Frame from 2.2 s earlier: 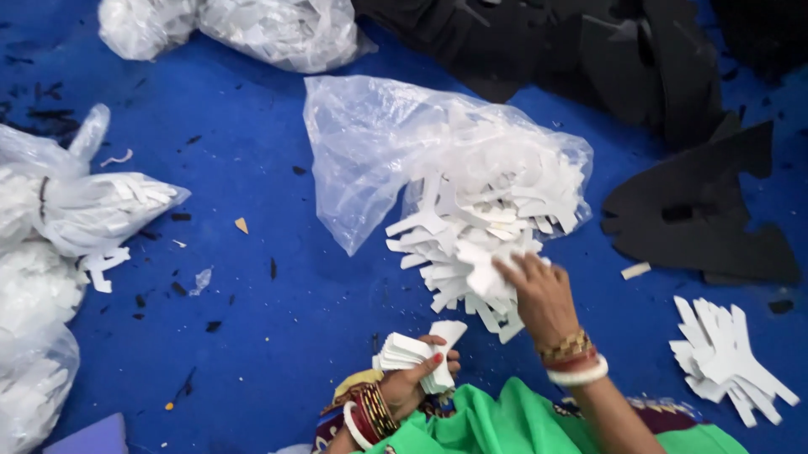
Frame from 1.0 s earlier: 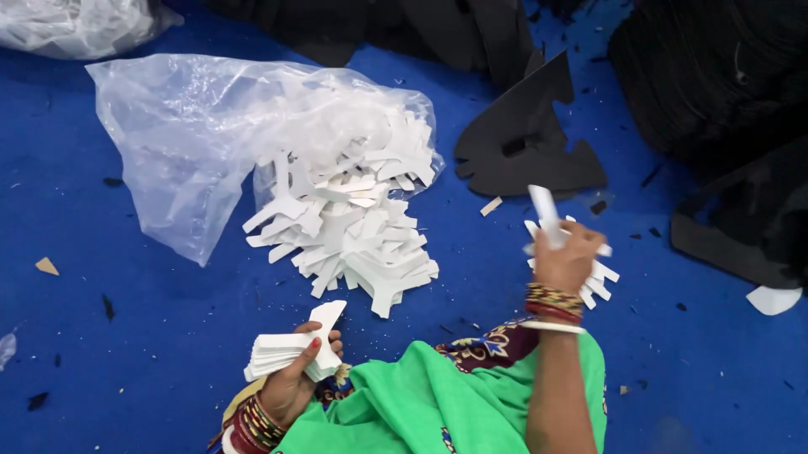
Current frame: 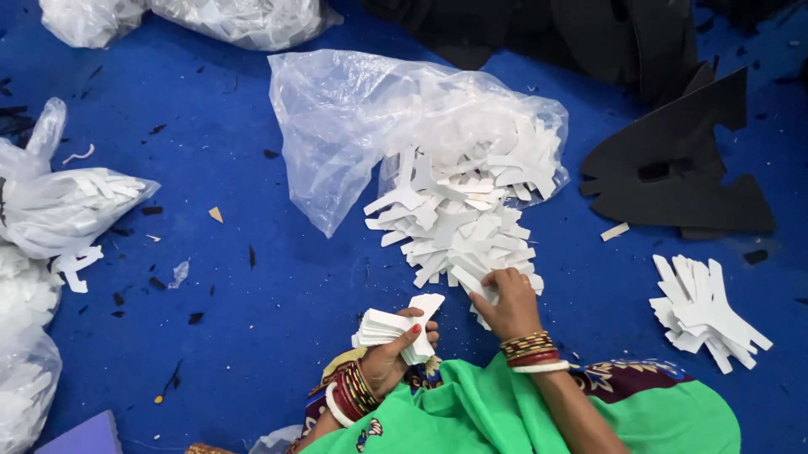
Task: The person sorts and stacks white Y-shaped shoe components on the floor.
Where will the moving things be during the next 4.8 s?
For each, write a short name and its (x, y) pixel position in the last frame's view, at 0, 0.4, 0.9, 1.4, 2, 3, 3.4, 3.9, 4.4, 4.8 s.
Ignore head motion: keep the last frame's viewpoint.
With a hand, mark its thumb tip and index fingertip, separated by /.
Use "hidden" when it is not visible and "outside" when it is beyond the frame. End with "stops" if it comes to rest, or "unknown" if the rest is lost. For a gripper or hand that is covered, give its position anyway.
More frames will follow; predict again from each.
white Y-shaped piece: (477, 281) (418, 316) hidden hidden hidden hidden hidden hidden hidden hidden
white Y-shaped piece: hidden hidden (487, 276) (485, 273) (528, 254) hidden hidden hidden hidden hidden
white Y-shaped piece: hidden hidden hidden hidden hidden (493, 282) (485, 275) (694, 276) (709, 321) (709, 321)
white Y-shaped piece: hidden hidden hidden hidden hidden hidden hidden hidden (490, 274) (532, 274)
left hand: (417, 326)/(422, 312) (414, 330)/(427, 310) (415, 332)/(420, 319) (419, 331)/(424, 315) (418, 329)/(422, 312) (420, 335)/(417, 320) (412, 333)/(412, 325) (403, 322)/(410, 316) stops
right hand: (473, 295)/(487, 283) (423, 325)/(431, 307) (499, 285)/(502, 272) (485, 291)/(494, 270) (528, 272)/(530, 261) (482, 290)/(489, 278) (480, 290)/(491, 270) (676, 286)/(708, 283) (489, 296)/(495, 270) (537, 282)/(541, 276)

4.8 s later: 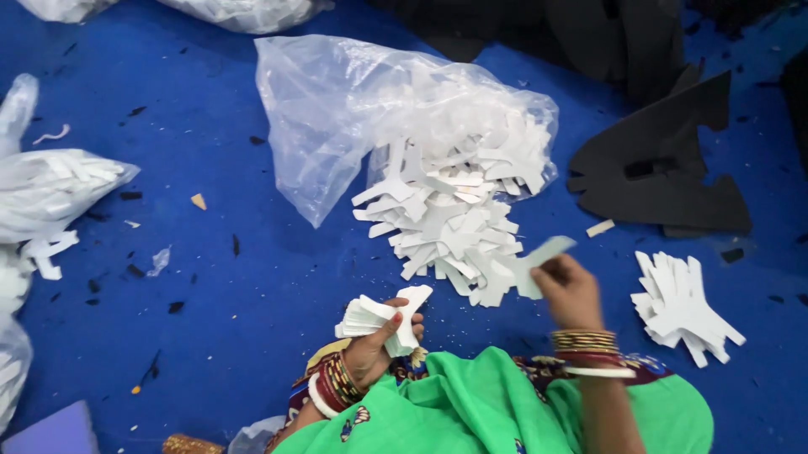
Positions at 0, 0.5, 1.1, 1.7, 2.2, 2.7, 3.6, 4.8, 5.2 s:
white Y-shaped piece: (528, 266) (421, 302) hidden hidden hidden hidden hidden hidden hidden
white Y-shaped piece: hidden hidden (496, 269) (449, 302) hidden hidden hidden hidden hidden
white Y-shaped piece: hidden hidden hidden hidden (493, 277) (521, 287) (504, 278) (682, 277) (690, 306)
right hand: (532, 274)/(536, 268) (427, 310)/(434, 300) (501, 285)/(513, 268) (463, 300)/(460, 289) (479, 279)/(487, 271) (550, 314)/(556, 299) (511, 285)/(521, 288) (648, 273)/(658, 271) (460, 288)/(491, 285)

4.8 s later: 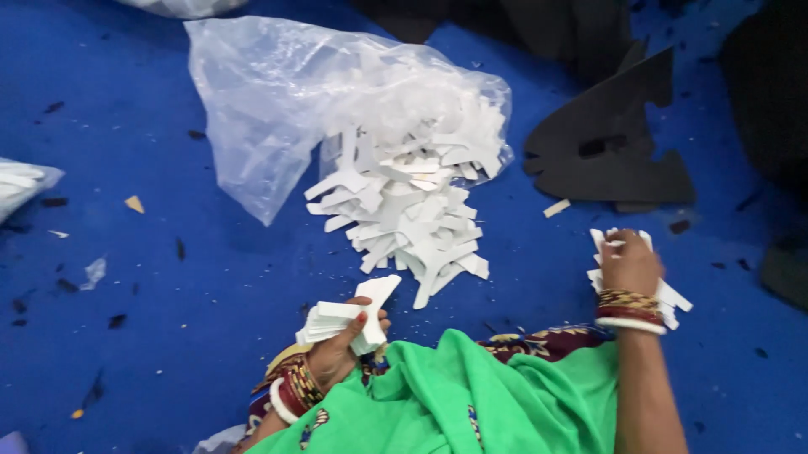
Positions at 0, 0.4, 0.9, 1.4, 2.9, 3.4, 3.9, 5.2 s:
white Y-shaped piece: (619, 250) (626, 277) (626, 277) (626, 277) hidden hidden hidden hidden
white Y-shaped piece: (433, 261) (431, 261) (389, 311) (371, 308) hidden hidden hidden hidden
white Y-shaped piece: hidden hidden hidden hidden (445, 267) (388, 305) (376, 315) hidden
right hand: (591, 249)/(599, 246) (416, 280)/(446, 274) (416, 298)/(413, 289) (396, 301)/(383, 290) (448, 281)/(464, 264) (407, 303)/(403, 287) (398, 309)/(402, 298) (447, 325)/(449, 302)

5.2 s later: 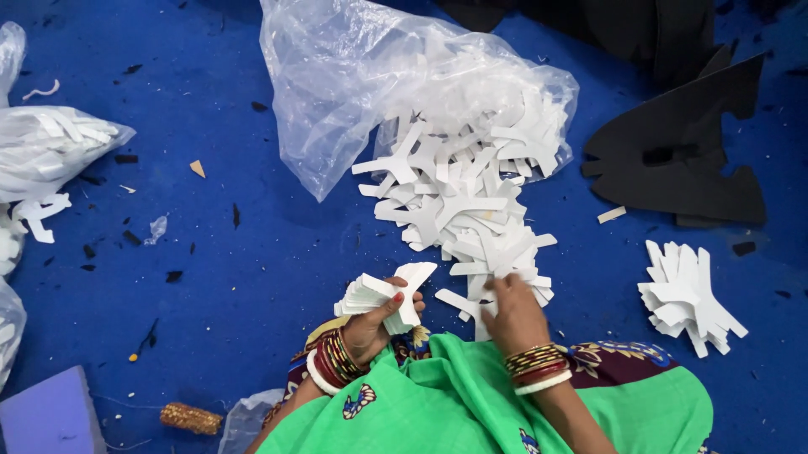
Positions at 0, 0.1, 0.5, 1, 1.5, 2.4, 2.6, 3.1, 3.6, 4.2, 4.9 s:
white Y-shaped piece: (477, 309) (477, 309) (477, 309) (477, 309) (477, 309) (486, 310) (489, 307) (483, 307) (501, 300) (507, 296) (492, 304)
white Y-shaped piece: (501, 261) (500, 261) (502, 264) (497, 278) (499, 270) hidden hidden hidden hidden hidden hidden
right hand: (483, 312)/(488, 289) (493, 287)/(503, 265) (523, 284)/(526, 260) (517, 290)/(514, 277) (500, 290)/(519, 279) (476, 327)/(506, 325) (483, 322)/(509, 319) (488, 326)/(487, 331) (518, 317)/(522, 314) (480, 305)/(504, 307) (483, 318)/(502, 319)

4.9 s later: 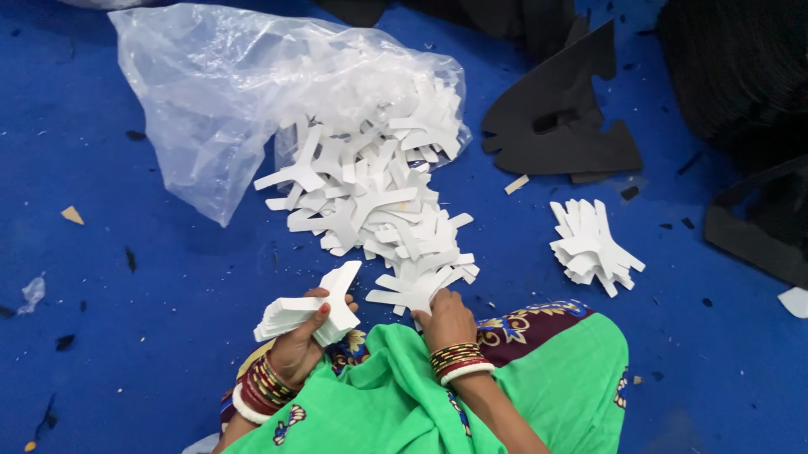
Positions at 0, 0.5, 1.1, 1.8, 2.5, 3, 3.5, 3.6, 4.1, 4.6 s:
white Y-shaped piece: (417, 296) (438, 285) (597, 241) (588, 249) (588, 249) (588, 249) (588, 249) (588, 249) hidden hidden
white Y-shaped piece: hidden hidden hidden (400, 232) (395, 226) (421, 251) (445, 241) (498, 215) (575, 238) (579, 250)
right hand: (416, 311)/(434, 308) (444, 304)/(447, 307) (584, 262)/(589, 270) (394, 251)/(408, 225) (416, 243)/(419, 230) (444, 250)/(445, 224) (468, 255)/(480, 243) (513, 247)/(524, 241) (604, 250)/(608, 242) (489, 212)/(493, 200)

